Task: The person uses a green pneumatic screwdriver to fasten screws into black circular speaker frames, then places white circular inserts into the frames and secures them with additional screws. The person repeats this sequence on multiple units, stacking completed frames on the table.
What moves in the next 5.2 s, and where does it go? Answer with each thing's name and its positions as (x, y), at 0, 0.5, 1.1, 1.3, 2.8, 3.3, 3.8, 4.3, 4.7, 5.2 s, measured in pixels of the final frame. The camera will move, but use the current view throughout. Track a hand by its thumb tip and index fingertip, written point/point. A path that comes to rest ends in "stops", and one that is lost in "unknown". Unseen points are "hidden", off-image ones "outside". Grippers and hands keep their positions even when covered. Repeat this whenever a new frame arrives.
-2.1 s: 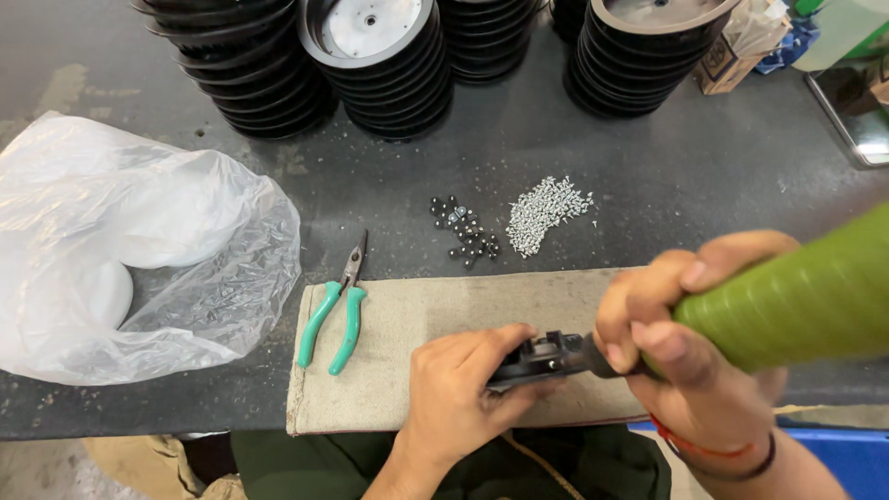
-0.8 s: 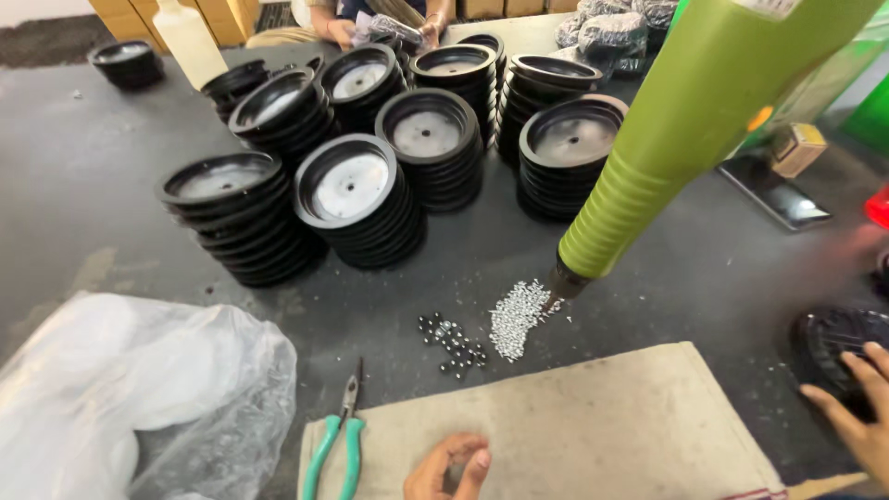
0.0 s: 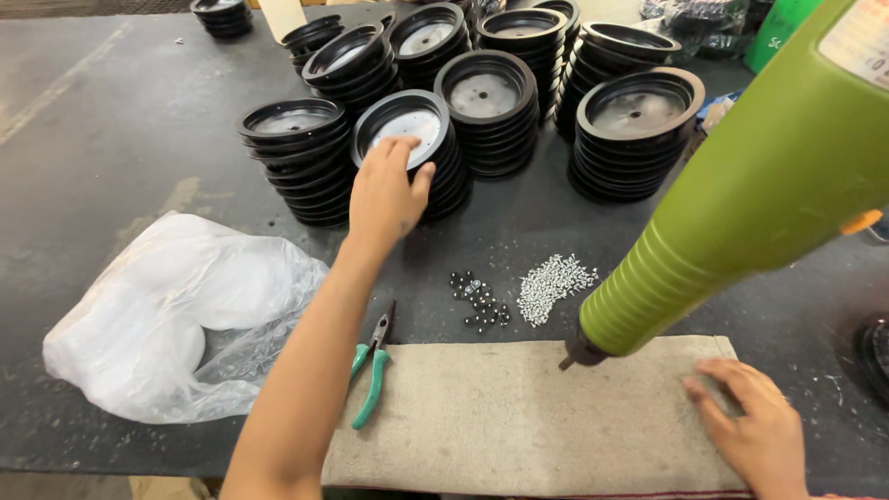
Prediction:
green electric screwdriver: (750, 187) (750, 187) (750, 187) (750, 187) (613, 296) (600, 299) (628, 279) (650, 292) (614, 289) (593, 292)
black circular speaker frame: (400, 132) (407, 133) (497, 418) (501, 424) (507, 400) (507, 400) (507, 400) (518, 403) stops
left hand: (432, 169)/(421, 146) (410, 155)/(408, 143) (471, 462)/(464, 437) (468, 498)/(444, 455) (467, 320)/(459, 310) (460, 313)/(456, 303) (477, 332)/(476, 323) (504, 399)/(510, 380) stops
right hand: (697, 384)/(710, 367) (702, 381)/(713, 371) (730, 310)/(733, 291) (702, 205)/(701, 174) (544, 323)/(566, 303) (524, 331)/(548, 307) (533, 328)/(557, 300) (568, 324)/(593, 307) (547, 324)/(571, 306) (540, 329)/(563, 308)

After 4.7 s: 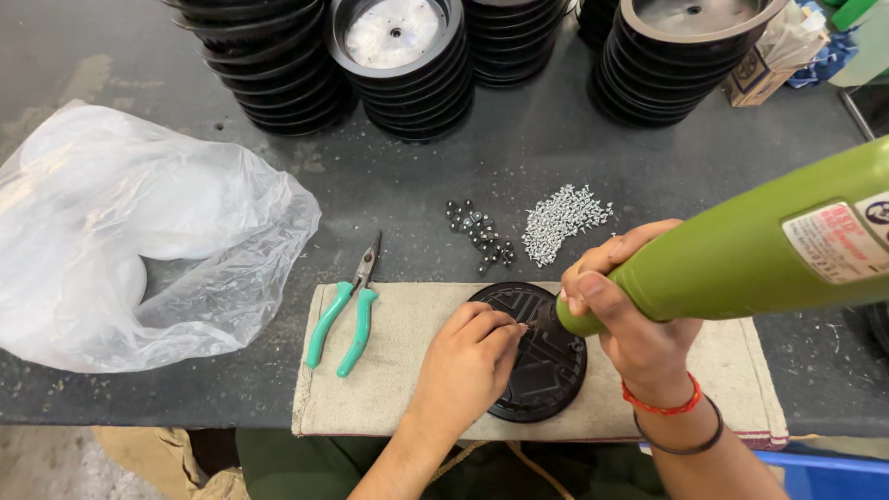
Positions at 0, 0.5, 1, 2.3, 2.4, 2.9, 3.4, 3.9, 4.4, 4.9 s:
green electric screwdriver: (743, 250) (714, 254) (707, 269) outside outside outside stops
black circular speaker frame: (525, 353) (522, 351) (522, 351) (530, 386) (535, 386) (496, 347) stops
left hand: (512, 344)/(521, 328) (514, 344)/(519, 330) (485, 334)/(484, 309) (532, 471)/(526, 392) (529, 456)/(526, 386) (365, 279)/(360, 269) (251, 247)/(186, 222) (156, 186)/(136, 200) (134, 156)/(138, 174) (304, 286)/(277, 253)
right hand: (587, 275)/(622, 255) (575, 280)/(609, 257) (587, 281)/(617, 264) (666, 299)/(672, 248) (724, 328)/(706, 256) (635, 314)/(629, 300) (622, 324)/(616, 311) (618, 323)/(612, 313) (621, 326)/(616, 316) (620, 329)/(618, 318)

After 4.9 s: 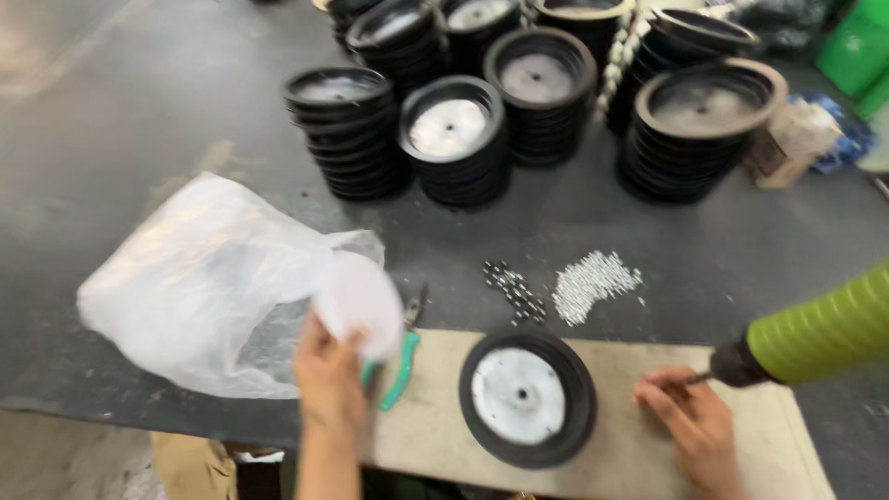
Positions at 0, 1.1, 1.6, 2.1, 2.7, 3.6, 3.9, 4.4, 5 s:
black circular speaker frame: (528, 397) (531, 388) (565, 447) (565, 451) (574, 477) (582, 462) (582, 466) (592, 456) (575, 461)
white circular insert: (358, 304) (554, 440) (583, 467) hidden hidden hidden hidden hidden hidden
left hand: (360, 325)/(341, 295) (503, 393)/(505, 365) (570, 497)/(551, 413) (569, 492)/(553, 419) outside/(565, 443) (594, 498)/(562, 437) outside/(556, 447) (572, 484)/(569, 434) (582, 483)/(571, 433)
right hand: (652, 394)/(650, 382) (604, 443)/(597, 423) (588, 462)/(617, 421) (569, 463)/(607, 448) (579, 491)/(591, 434) (647, 303)/(637, 292) (645, 301)/(640, 293) (629, 396)/(620, 371) (614, 485)/(603, 461)

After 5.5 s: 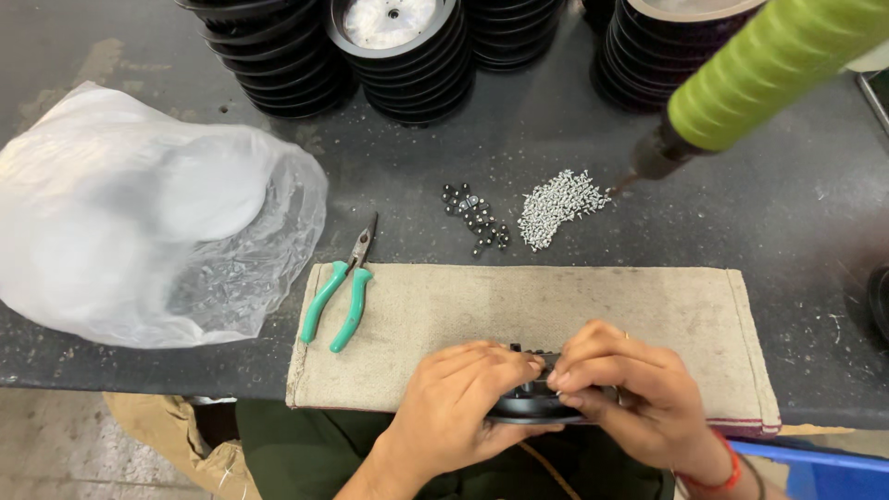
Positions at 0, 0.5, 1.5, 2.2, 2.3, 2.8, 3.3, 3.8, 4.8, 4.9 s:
green electric screwdriver: (771, 69) (771, 69) (771, 69) (825, 340) (824, 345) (814, 336) (795, 296) (872, 150) (793, 59) (793, 59)
black circular speaker frame: (535, 390) (538, 399) (549, 388) (552, 381) (550, 381) (551, 378) (550, 364) (503, 349) (523, 400) (521, 397)
small silver screw: hidden hidden (552, 401) (558, 390) (556, 388) (558, 385) (561, 370) hidden hidden hidden
left hand: (543, 423)/(530, 369) (544, 429)/(537, 378) (547, 420)/(530, 362) (547, 410)/(532, 355) (549, 410)/(532, 355) (557, 407)/(534, 352) (559, 394)/(538, 335) (485, 362)/(459, 318) (528, 433)/(513, 371) (524, 433)/(508, 372)
right hand: (563, 406)/(560, 387) (577, 431)/(571, 412) (651, 320)/(675, 310) (745, 374)/(744, 313) (736, 388)/(734, 319) (710, 382)/(710, 309) (640, 351)/(667, 297) (631, 345)/(638, 253) (539, 422)/(542, 362) (578, 420)/(574, 335)

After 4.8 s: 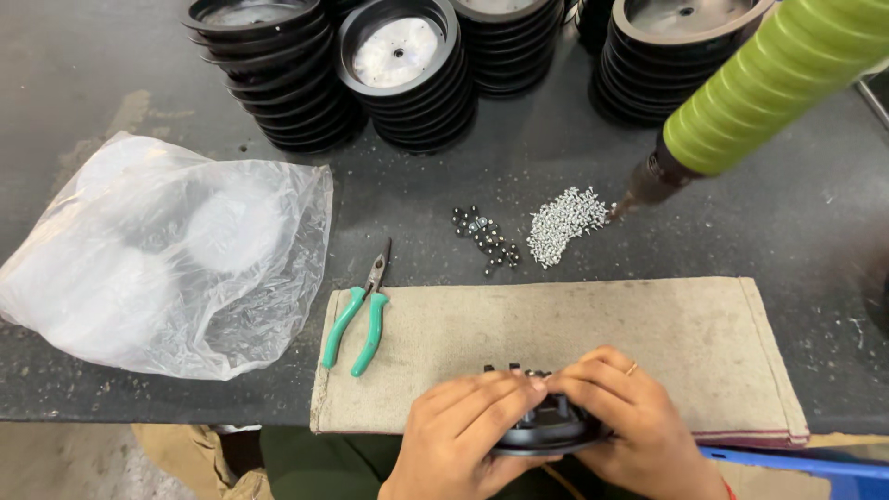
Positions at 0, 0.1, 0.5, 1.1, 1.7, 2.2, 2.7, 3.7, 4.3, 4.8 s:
green electric screwdriver: (778, 76) (778, 76) (778, 76) (778, 76) (778, 76) (778, 76) (778, 76) (812, 121) (838, 375) (809, 369)
black circular speaker frame: (542, 417) (540, 413) (544, 411) (539, 420) (543, 415) (548, 413) (546, 408) (544, 405) (538, 392) (538, 389)
small silver screw: hidden hidden hidden hidden hidden hidden hidden (555, 412) (555, 396) (557, 391)
left hand: (548, 450)/(529, 388) (545, 450)/(524, 389) (555, 445)/(524, 392) (547, 453)/(523, 399) (556, 449)/(530, 390) (560, 445)/(534, 387) (558, 437)/(537, 382) (546, 426)/(526, 375) (556, 414)/(522, 366) (556, 411)/(524, 362)
right hand: (559, 438)/(558, 378) (597, 435)/(588, 351) (682, 252)/(667, 242) (584, 236)/(586, 227) (598, 243)/(599, 235) (591, 251)/(594, 241) (588, 421)/(578, 409) (714, 217)/(728, 187) (729, 388)/(747, 356) (677, 383)/(701, 339)

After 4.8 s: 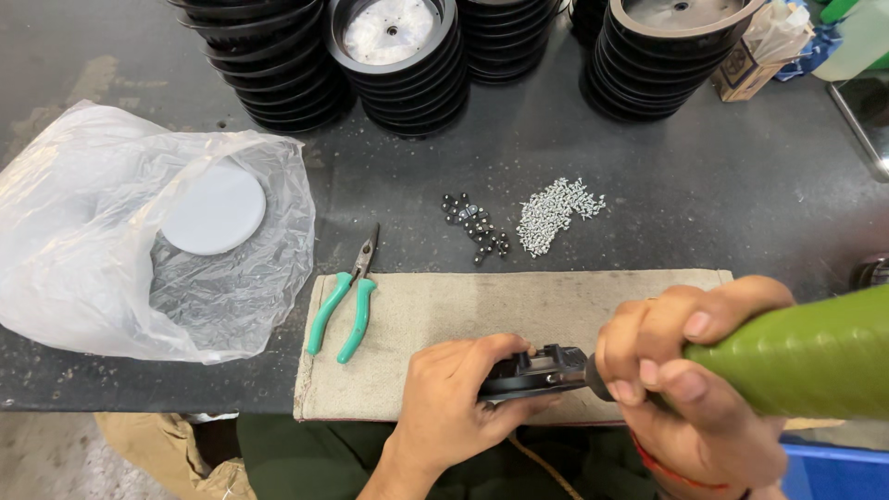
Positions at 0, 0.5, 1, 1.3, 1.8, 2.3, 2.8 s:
green electric screwdriver: (799, 354) (802, 193) outside stops
black circular speaker frame: (533, 375) (543, 357) (530, 364) (739, 325) outside outside outside
black circular speaker frame: (392, 26) (392, 26) (392, 26) (392, 26) (392, 26) (392, 26) (407, 9)
white circular insert: hidden hidden (517, 379) (741, 324) outside hidden hidden
left hand: (549, 396)/(519, 348) (553, 382)/(520, 332) (466, 355)/(447, 312) (488, 337)/(473, 287) (498, 334)/(482, 290) (448, 91)/(441, 47) (370, 26)/outside
right hand: (680, 367)/(703, 324) (639, 299)/(645, 262) (556, 400)/(562, 345) (795, 339)/(794, 329) outside outside (745, 336)/(730, 329)

